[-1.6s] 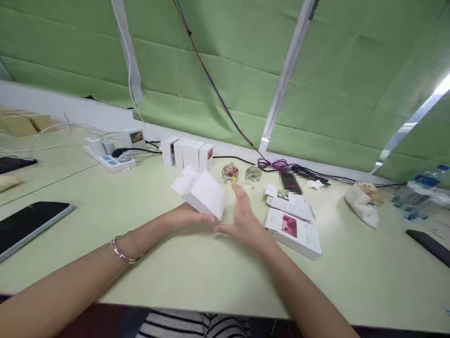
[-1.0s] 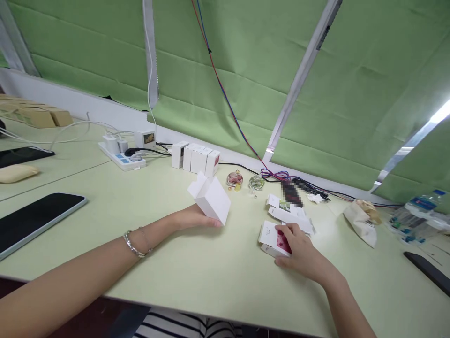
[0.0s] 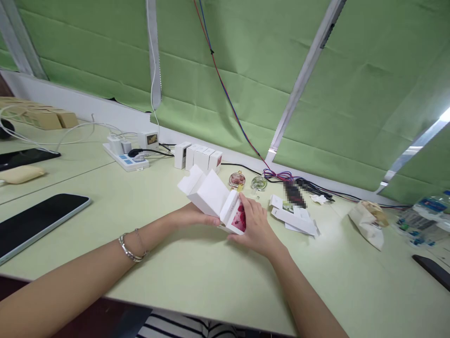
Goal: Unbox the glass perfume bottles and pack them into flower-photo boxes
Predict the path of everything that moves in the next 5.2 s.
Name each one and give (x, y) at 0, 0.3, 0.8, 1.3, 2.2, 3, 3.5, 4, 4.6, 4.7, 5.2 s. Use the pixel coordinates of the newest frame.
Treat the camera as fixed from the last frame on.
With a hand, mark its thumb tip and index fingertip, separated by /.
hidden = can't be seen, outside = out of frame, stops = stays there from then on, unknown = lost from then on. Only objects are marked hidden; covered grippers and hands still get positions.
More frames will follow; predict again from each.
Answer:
white cardboard insert: (207, 192) (206, 198) (205, 198) (203, 204) (224, 211) hidden hidden hidden hidden hidden hidden
white box with red flower photo: (235, 213) (237, 211) (234, 213) (231, 217) (226, 225) (229, 206) (235, 203) (258, 194) (261, 196) stops
left hand: (220, 223)/(232, 204) (222, 230)/(235, 212) (225, 232)/(238, 215) (223, 245)/(241, 222) (219, 228)/(215, 175) (218, 202)/(219, 193) (222, 205)/(225, 189) (220, 204)/(223, 184) (218, 206)/(224, 194) (218, 206)/(224, 194) (226, 190)/(227, 180)
right hand: (229, 237)/(240, 192) (229, 232)/(244, 188) (225, 237)/(239, 192) (221, 241)/(237, 193) (214, 247)/(241, 191) (234, 217)/(236, 201) (240, 216)/(240, 202) (259, 203)/(267, 195) (257, 203)/(279, 187) (261, 200)/(287, 186) (205, 245)/(205, 222)

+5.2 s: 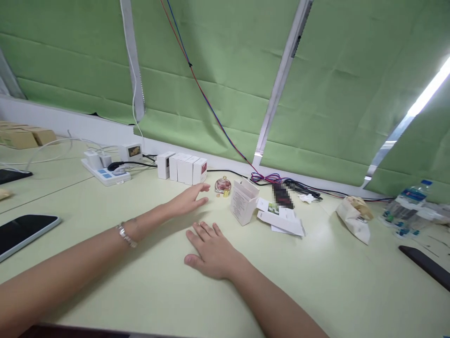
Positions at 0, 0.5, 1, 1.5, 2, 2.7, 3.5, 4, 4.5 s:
pink glass perfume bottle: (223, 186) (216, 180) (203, 230) (205, 232) (208, 227) stops
small gold spray nozzle: (217, 195) (217, 195) (217, 195) (219, 194) (214, 201) (215, 213) (216, 218) stops
left hand: (209, 197)/(211, 188) (216, 182)/(214, 179) (200, 235)/(205, 231) (217, 192)/(218, 189) (215, 201)/(217, 201) (218, 208)/(217, 211) (217, 216)/(217, 216) (214, 220)/(215, 205) (216, 219)/(214, 203)
right hand: (183, 258)/(186, 233) (184, 259)/(188, 230) (196, 242)/(200, 225) (199, 245)/(209, 234) (204, 237)/(208, 227) (205, 237)/(208, 215) (204, 238)/(207, 215) (208, 233)/(215, 204) (210, 230)/(213, 209)

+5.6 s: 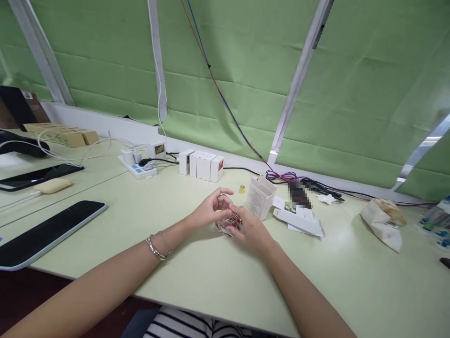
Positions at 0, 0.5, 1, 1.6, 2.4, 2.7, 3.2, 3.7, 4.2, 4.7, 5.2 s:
white box with red flower photo: (260, 198) (260, 198) (260, 198) (260, 198) (260, 198) (260, 198) (260, 198) (260, 198) (261, 198) (235, 201) (240, 221)
pink glass perfume bottle: (228, 220) (228, 221) (228, 222) (228, 223) (226, 222) (226, 222) (227, 222) (227, 222) (225, 230) (226, 234) (251, 197)
yellow perfume cap: (242, 190) (242, 190) (242, 190) (242, 190) (244, 189) (233, 191) (231, 210) (230, 211) (227, 217) (234, 227) (267, 189)
left hand: (234, 212)/(233, 195) (232, 212)/(233, 196) (233, 212)/(234, 196) (233, 212)/(234, 196) (243, 194)/(247, 191) (236, 191)/(239, 187) (230, 210)/(236, 206) (227, 203)/(233, 207) (257, 202)/(254, 179) (227, 213)/(228, 198) (233, 224)/(234, 215)
right hand: (230, 228)/(228, 208) (229, 226)/(227, 208) (229, 226)/(227, 209) (229, 226)/(226, 211) (225, 232)/(226, 215) (225, 231)/(226, 215) (226, 231)/(227, 219) (225, 231)/(228, 221) (223, 239)/(228, 228) (221, 243)/(223, 228) (251, 203)/(259, 191)

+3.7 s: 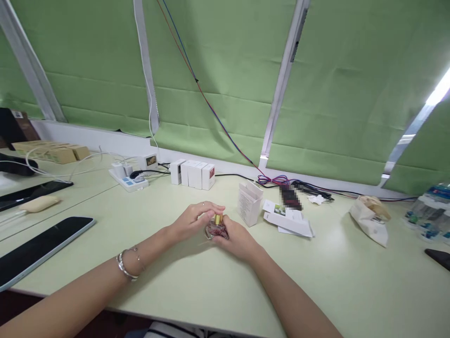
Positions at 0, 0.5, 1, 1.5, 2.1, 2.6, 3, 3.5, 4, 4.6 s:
white box with red flower photo: (250, 204) (250, 203) (222, 209) (227, 228) (226, 226) (225, 224) (224, 224) stops
pink glass perfume bottle: (217, 230) (214, 239) (212, 242) (236, 204) (231, 216) hidden hidden hidden hidden hidden
yellow perfume cap: (219, 219) (217, 225) (220, 235) (251, 195) (233, 211) (230, 215) hidden hidden hidden hidden
left hand: (214, 211)/(221, 215) (246, 208)/(244, 186) (216, 221)/(216, 206) (221, 232)/(222, 222) (223, 232)/(220, 223) (221, 230)/(218, 213) (219, 228)/(213, 211) (217, 225)/(217, 214) (217, 218)/(213, 213) (217, 220)/(208, 207)
right hand: (215, 239)/(218, 229) (212, 248)/(217, 236) (207, 252)/(209, 237) (236, 209)/(245, 197) (232, 218)/(230, 210) (242, 210)/(238, 208) (235, 216)/(240, 205) (233, 216)/(236, 212) (233, 215)/(243, 206) (231, 215)/(236, 217)

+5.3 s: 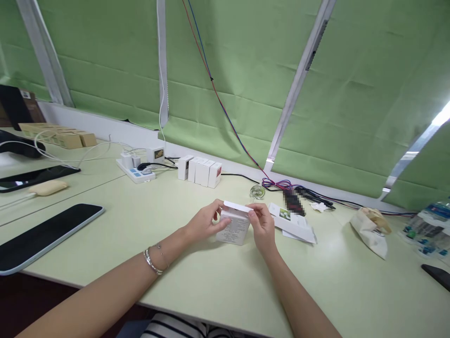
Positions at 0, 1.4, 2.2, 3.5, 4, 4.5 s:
white box with red flower photo: (233, 223) (229, 225) (228, 172) stops
green glass perfume bottle: (257, 192) (257, 192) (257, 192) (248, 181) (241, 185) (239, 186)
white box with green flower photo: (291, 223) (291, 223) (291, 223) (291, 223) (293, 216) (279, 215)
left hand: (228, 219)/(224, 212) (229, 222)/(234, 204) (230, 179)/(234, 173) (247, 183)/(245, 178) (242, 184)/(239, 179) (239, 201)/(240, 188)
right hand: (251, 211)/(248, 210) (232, 230)/(232, 216) (231, 233)/(228, 218) (228, 229)/(226, 222) (271, 201)/(271, 192) (285, 229)/(292, 211)

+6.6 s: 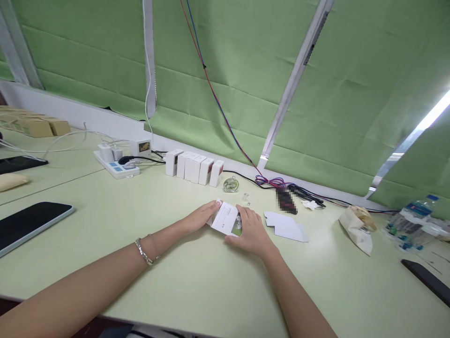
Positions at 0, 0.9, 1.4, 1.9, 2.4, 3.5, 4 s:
white box with green flower photo: (229, 221) (224, 230) (227, 229) (223, 217) stops
left hand: (222, 202)/(226, 210) (220, 213)/(222, 212) (224, 240)/(228, 213) (221, 226)/(215, 211) (216, 232)/(221, 206) stops
right hand: (227, 237)/(235, 206) (239, 218)/(239, 211) (240, 219)/(243, 216) (228, 233)/(236, 209) (230, 236)/(235, 210) (236, 226)/(235, 214) (235, 226)/(235, 214)

